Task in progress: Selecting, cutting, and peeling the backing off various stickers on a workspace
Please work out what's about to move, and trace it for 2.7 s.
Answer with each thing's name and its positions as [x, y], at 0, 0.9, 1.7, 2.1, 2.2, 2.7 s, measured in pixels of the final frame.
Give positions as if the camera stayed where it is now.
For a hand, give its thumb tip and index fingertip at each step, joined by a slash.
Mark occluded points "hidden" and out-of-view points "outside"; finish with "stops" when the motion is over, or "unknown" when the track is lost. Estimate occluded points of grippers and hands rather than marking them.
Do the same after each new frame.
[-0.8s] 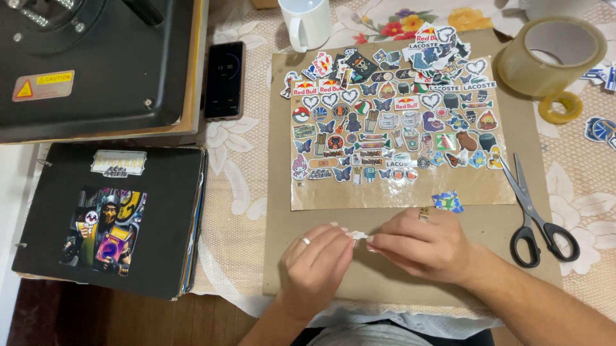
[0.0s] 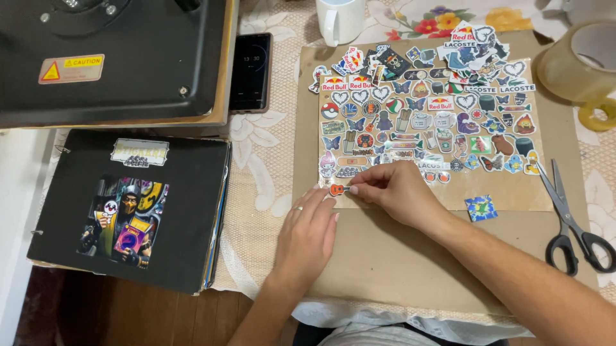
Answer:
left hand: [333, 215]/[334, 202] [339, 195]/[340, 182] [337, 193]/[338, 177] [339, 194]/[335, 167] [337, 197]/[328, 159] [333, 198]/[333, 179]
right hand: [351, 188]/[349, 186] [362, 192]/[364, 184] [366, 185]/[360, 178] stops

